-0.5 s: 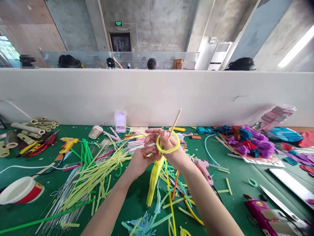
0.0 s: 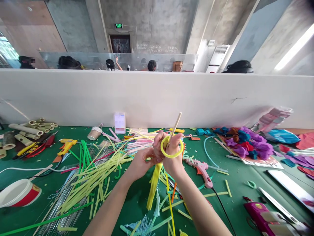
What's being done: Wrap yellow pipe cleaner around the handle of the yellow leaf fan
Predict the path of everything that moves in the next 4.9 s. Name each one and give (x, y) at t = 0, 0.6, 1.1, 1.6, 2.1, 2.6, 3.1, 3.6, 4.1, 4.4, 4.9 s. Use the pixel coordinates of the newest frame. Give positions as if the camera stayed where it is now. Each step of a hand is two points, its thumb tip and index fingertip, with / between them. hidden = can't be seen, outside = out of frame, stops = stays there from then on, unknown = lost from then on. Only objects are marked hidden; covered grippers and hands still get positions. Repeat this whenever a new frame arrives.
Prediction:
yellow leaf fan with wooden handle: (159, 165) (159, 164) (156, 166) (153, 166) (153, 171) (154, 165) (155, 166) (155, 166) (156, 165) (160, 168) (163, 173)
yellow pipe cleaner: (172, 153) (177, 156) (172, 161) (161, 159) (161, 158) (164, 148) (162, 144) (162, 145) (163, 144) (163, 149) (159, 147)
left hand: (162, 160)/(163, 158) (158, 154)/(155, 137) (165, 149)/(169, 146) (161, 145)/(163, 143) (163, 145)/(165, 144) (163, 149)/(165, 148) (165, 148)/(167, 147) (166, 150)/(170, 146) (161, 143)/(167, 154) (161, 146)/(167, 158) (162, 149)/(167, 155)
right hand: (179, 134)/(155, 146) (181, 134)/(161, 148) (175, 137)/(157, 136) (167, 164)/(166, 150) (158, 161)/(162, 160) (179, 148)/(176, 151) (165, 151)/(166, 145) (164, 151)/(162, 151) (167, 147)/(165, 155) (166, 150)/(160, 152) (161, 145)/(159, 147)

